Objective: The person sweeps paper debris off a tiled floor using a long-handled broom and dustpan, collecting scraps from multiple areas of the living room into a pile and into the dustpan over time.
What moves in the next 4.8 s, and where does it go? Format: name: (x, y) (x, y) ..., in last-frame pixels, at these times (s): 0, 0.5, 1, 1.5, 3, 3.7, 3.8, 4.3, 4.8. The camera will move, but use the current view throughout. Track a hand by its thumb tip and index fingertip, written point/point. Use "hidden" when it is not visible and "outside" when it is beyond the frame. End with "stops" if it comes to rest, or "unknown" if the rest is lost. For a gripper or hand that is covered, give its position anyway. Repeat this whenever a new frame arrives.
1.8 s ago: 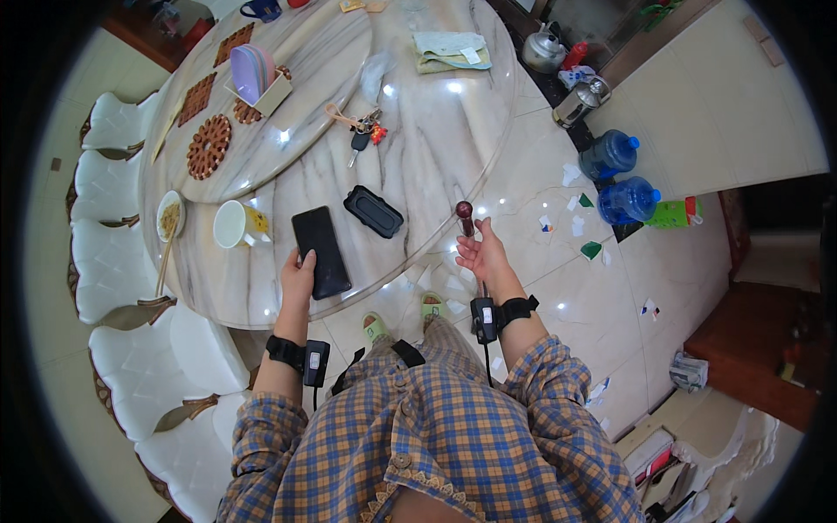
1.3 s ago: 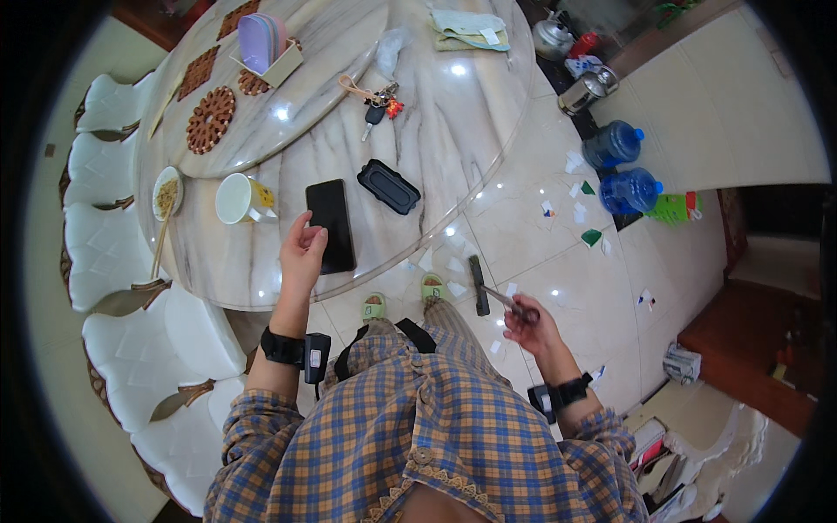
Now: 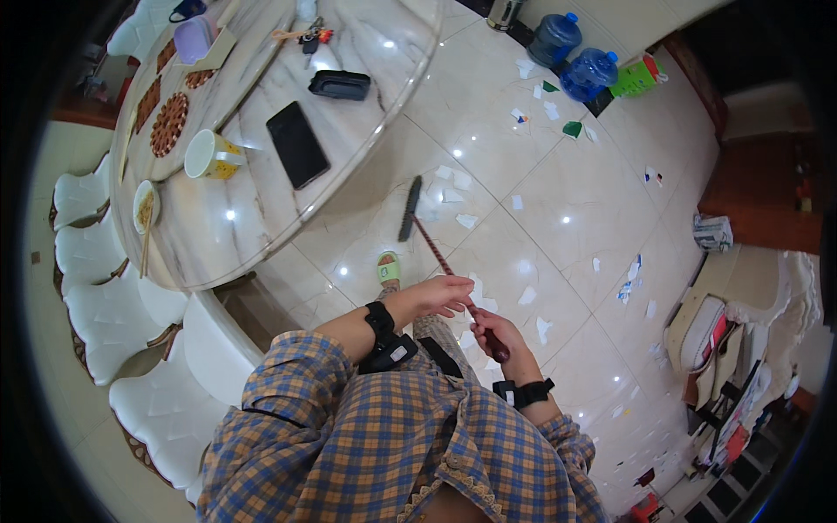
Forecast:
broom with red patterned handle: (447, 271) (542, 341) (483, 244) (507, 260) (589, 156) (633, 230) (625, 169) (572, 45) (603, 107)
left hand: (473, 287)/(473, 287) (523, 306)/(518, 305) (519, 274)/(518, 276) (509, 252)/(506, 259) (581, 127)/(577, 137) (624, 142)/(618, 152) (622, 126)/(618, 137) (580, 58)/(579, 70) (597, 66)/(595, 77)
right hand: (484, 321)/(478, 315) (537, 380)/(537, 375) (505, 298)/(499, 288) (527, 315)/(520, 308) (603, 192)/(599, 193) (632, 257)/(631, 256) (638, 206)/(633, 204) (588, 66)/(585, 68) (629, 139)/(622, 138)

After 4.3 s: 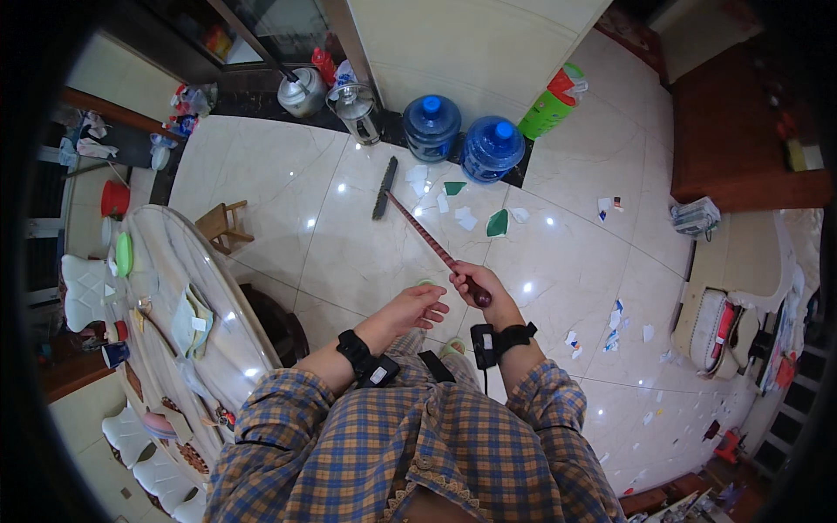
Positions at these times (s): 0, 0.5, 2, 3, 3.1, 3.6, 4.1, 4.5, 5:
broom with red patterned handle: (430, 242) (502, 286) (598, 367) (652, 206) (653, 211) (651, 333) (641, 388) (676, 340) (666, 381)
large green paper scrap: (497, 224) (498, 224) (579, 326) (572, 374) stops
left hand: (441, 291)/(448, 295) (468, 278)/(472, 285) (606, 282)/(601, 286) (644, 221)/(638, 231) (642, 220)/(635, 229) (670, 263)/(663, 268) (687, 314)/(679, 317) (700, 321)/(692, 325) (716, 314)/(710, 318)
right hand: (461, 268)/(459, 269) (534, 340)/(527, 339) (588, 407)/(585, 404) (652, 235)/(650, 236) (651, 237)/(649, 237) (642, 362)/(641, 360) (629, 396)/(628, 395) (665, 360)/(662, 359) (658, 385)/(657, 385)

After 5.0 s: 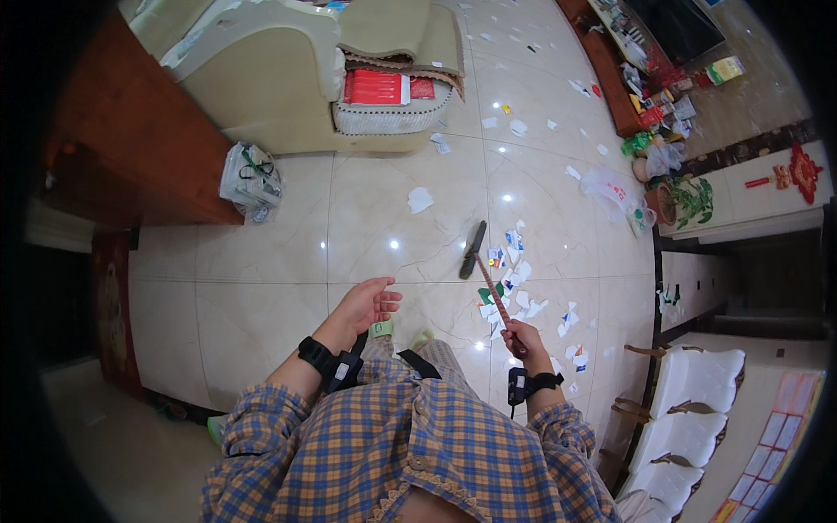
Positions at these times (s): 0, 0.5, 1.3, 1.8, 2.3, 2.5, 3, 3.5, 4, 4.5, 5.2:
broom with red patterned handle: (496, 295) (426, 244) (552, 241) (525, 331) (513, 328) (553, 291) (584, 296) (567, 347) (611, 316) (583, 413) (626, 354)
large green paper scrap: (489, 293) (489, 293) (489, 293) (489, 293) (489, 293) (489, 293) (540, 242) stops
left hand: (384, 282)/(393, 283) (388, 244)/(396, 246) (460, 192)/(463, 200) (519, 183)/(518, 193) (556, 281)/(542, 293) (582, 256)/(566, 277) (597, 267)/(586, 280) (610, 276)/(605, 283) (630, 278)/(624, 284) (642, 321)/(637, 326) (647, 333)/(642, 338)
right hand: (505, 326)/(504, 325) (452, 271)/(451, 271) (557, 264)/(555, 264) (505, 350)/(503, 350) (506, 306)/(506, 307) (543, 276)/(542, 273) (568, 297)/(568, 297) (554, 331)/(555, 333) (599, 323)/(598, 325) (573, 403)/(574, 404) (616, 361)/(615, 361)

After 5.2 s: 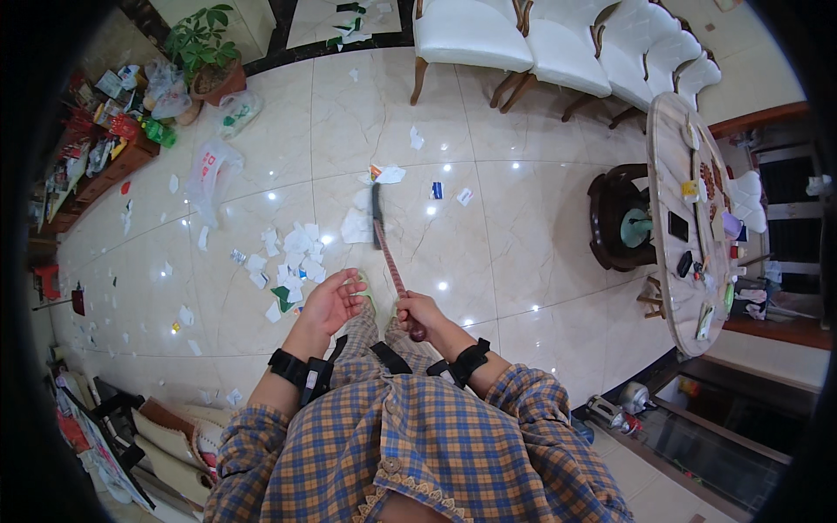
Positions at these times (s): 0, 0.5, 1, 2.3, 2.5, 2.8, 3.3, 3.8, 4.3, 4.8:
broom with red patterned handle: (392, 268) (457, 244) (392, 227) (458, 231) (422, 205) (450, 178) (409, 197) (389, 159) (327, 195) (271, 304)
left hand: (344, 272)/(355, 273) (293, 234)/(306, 235) (269, 242)/(280, 241) (344, 181)/(353, 184) (355, 199)/(352, 179) (324, 147)/(333, 152) (295, 197)/(302, 201) (247, 295)/(255, 296) (285, 374)/(290, 370) (296, 413)/(299, 407)
right hand: (401, 306)/(401, 302) (459, 273)/(461, 272) (398, 258)/(400, 256) (478, 280)/(475, 267) (452, 250)/(454, 235) (461, 215)/(460, 206) (447, 239)/(442, 226) (421, 190)/(418, 181) (376, 194)/(368, 184) (302, 265)/(298, 263)

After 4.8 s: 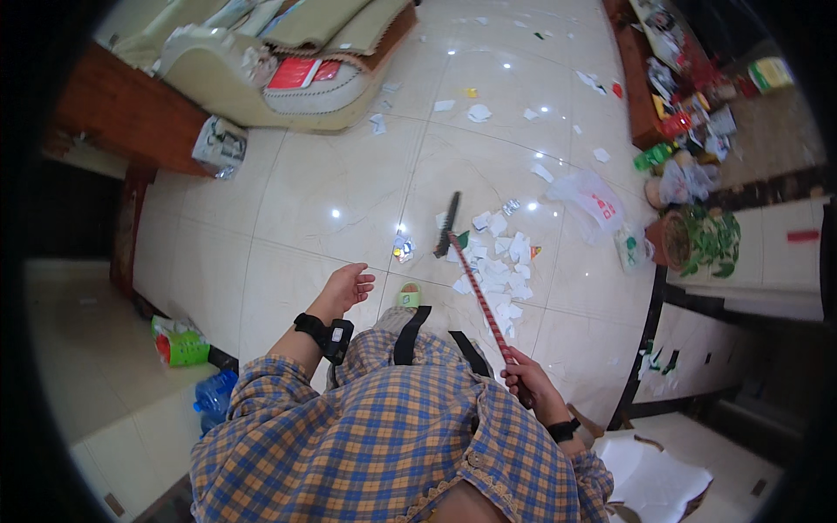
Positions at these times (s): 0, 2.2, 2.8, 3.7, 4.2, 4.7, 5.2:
broom with red patterned handle: (483, 303) (411, 55) (443, 48) (447, 35) (514, 33) outside outside
left hand: (362, 267)/(366, 269) (409, 45)/(422, 62) (404, 40)/(418, 59) (437, 18)/(446, 33) outside/(459, 13) outside outside
right hand: (507, 369)/(507, 349) (432, 65)/(430, 68) (463, 53)/(462, 56) (469, 43)/(469, 45) (520, 45)/(522, 45) (462, 1)/(461, 4) (519, 3)/(519, 5)

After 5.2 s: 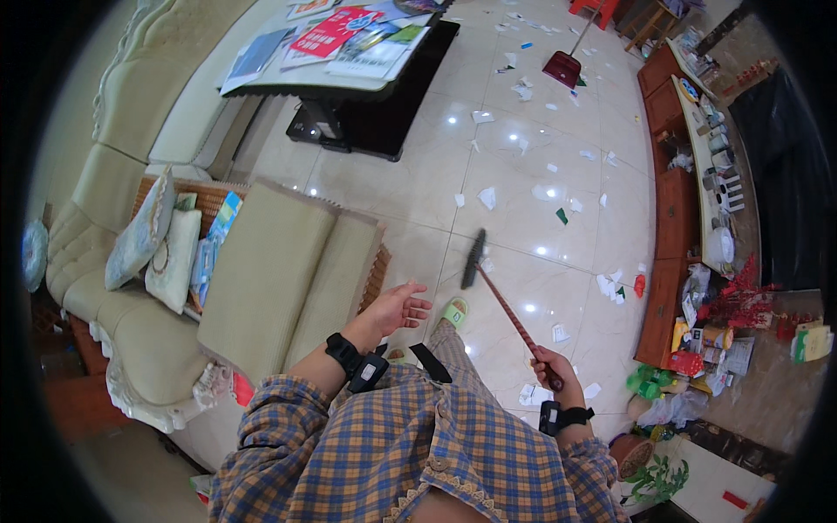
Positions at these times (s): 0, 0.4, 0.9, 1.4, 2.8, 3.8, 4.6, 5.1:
broom with red patterned handle: (513, 319) (532, 281) (497, 214) (523, 173) (546, 64) (583, 58) (624, 73) (659, 97)
left hand: (411, 283)/(425, 291) (459, 237)/(468, 250) (458, 170)/(468, 184) (459, 124)/(469, 140) (516, 30)/(522, 43) (537, 9)/(540, 18) (592, 2)/(589, 5) (603, 10)/(593, 5)
right hand: (538, 351)/(537, 349) (546, 320)/(545, 313) (524, 241)/(523, 241) (536, 203)/(539, 201) (564, 76)/(565, 79) (601, 69)/(599, 69) (615, 72)/(615, 78) (651, 96)/(652, 99)

